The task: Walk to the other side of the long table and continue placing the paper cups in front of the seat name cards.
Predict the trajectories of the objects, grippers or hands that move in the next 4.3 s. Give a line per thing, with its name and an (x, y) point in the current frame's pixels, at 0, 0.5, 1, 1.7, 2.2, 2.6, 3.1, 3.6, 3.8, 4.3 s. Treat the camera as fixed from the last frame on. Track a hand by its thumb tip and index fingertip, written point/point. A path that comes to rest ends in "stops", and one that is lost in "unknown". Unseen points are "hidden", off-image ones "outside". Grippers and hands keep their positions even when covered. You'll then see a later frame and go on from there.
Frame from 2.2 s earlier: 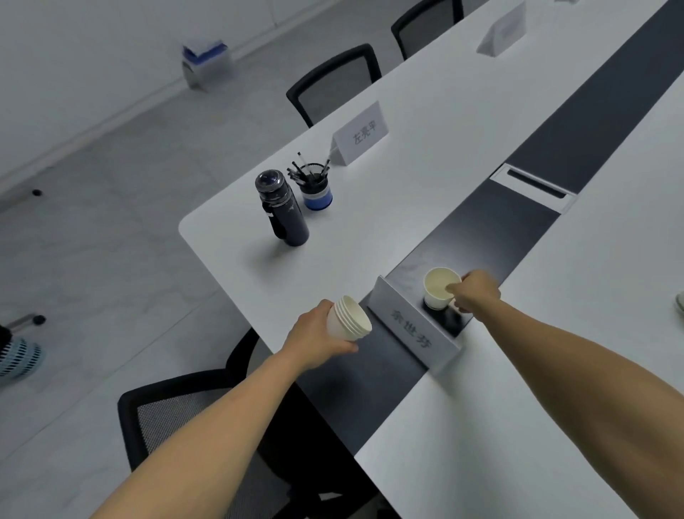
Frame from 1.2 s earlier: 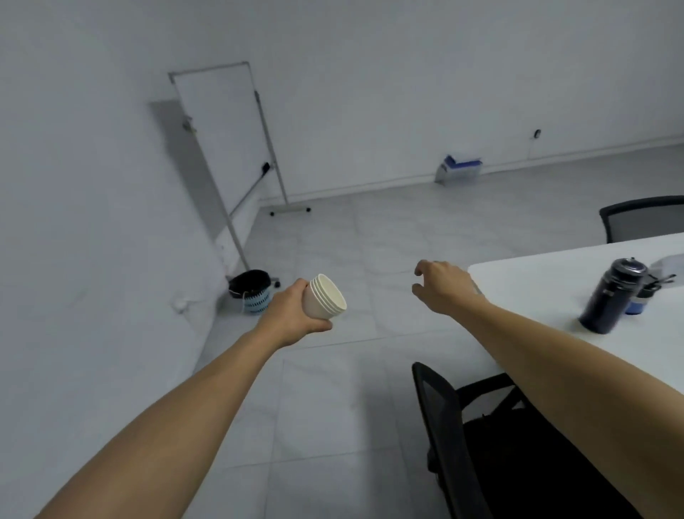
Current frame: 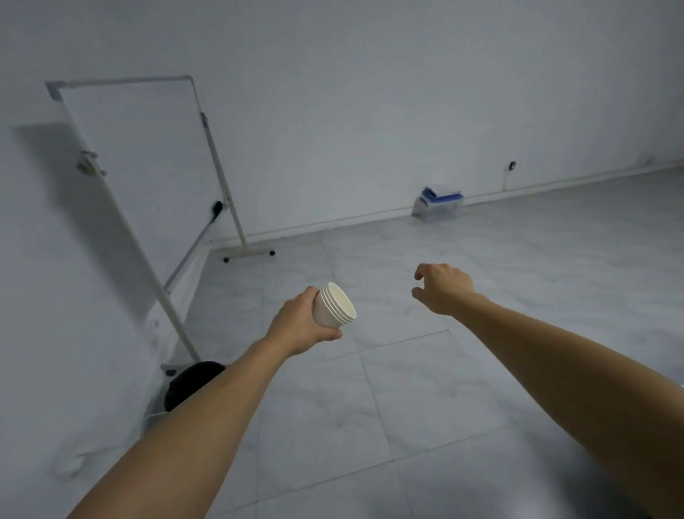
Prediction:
stack of white paper cups: (333, 306) (405, 218) (480, 184) (611, 175) outside outside outside outside outside outside
left hand: (346, 334)/(325, 305) (403, 235)/(399, 218) (476, 196)/(476, 183) (598, 183)/(610, 175) outside outside outside outside outside outside
right hand: (415, 286)/(419, 273) (467, 221)/(475, 217) (531, 194)/(539, 192) (666, 193)/(679, 197) outside outside outside outside outside outside

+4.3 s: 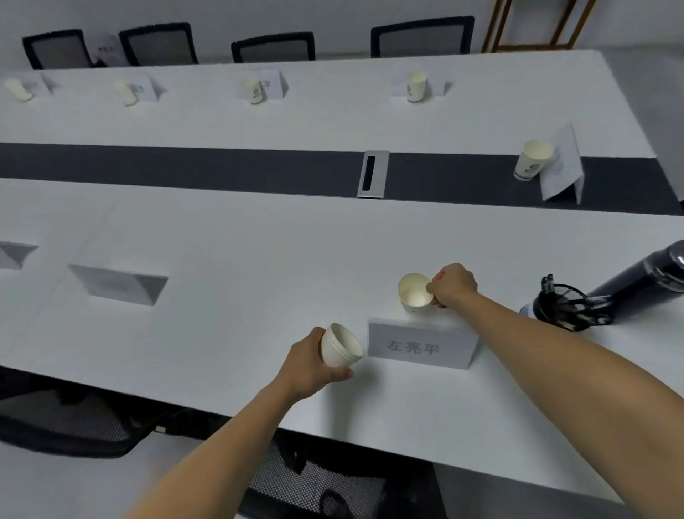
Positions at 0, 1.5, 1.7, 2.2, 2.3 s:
stack of white paper cups: (340, 346) outside outside outside outside
left hand: (352, 373)/(335, 343) outside outside outside outside
right hand: (433, 289)/(434, 289) outside outside outside outside

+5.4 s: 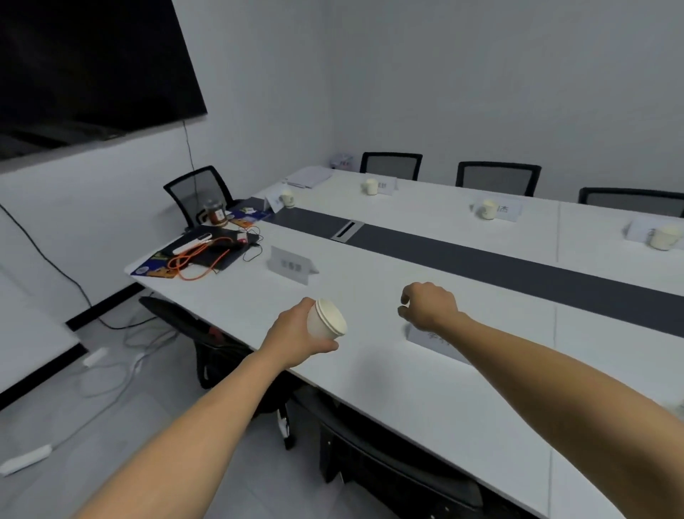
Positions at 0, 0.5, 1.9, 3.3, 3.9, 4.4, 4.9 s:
stack of white paper cups: (326, 320) (339, 255) (381, 277) (223, 267) (175, 235) (216, 229) (288, 235)
white paper cup: hidden hidden (437, 269) (446, 310) stops
left hand: (336, 346)/(320, 313) (347, 273)/(336, 249) (380, 291)/(384, 272) (226, 278)/(226, 260) (177, 247)/(178, 231) (213, 237)/(216, 223) (244, 259)/(248, 255)
right hand: (402, 305)/(406, 300) (395, 252)/(398, 253) (451, 266)/(452, 266) (305, 254)/(314, 253) (209, 229)/(216, 231) (227, 229)/(228, 232) (295, 234)/(295, 237)

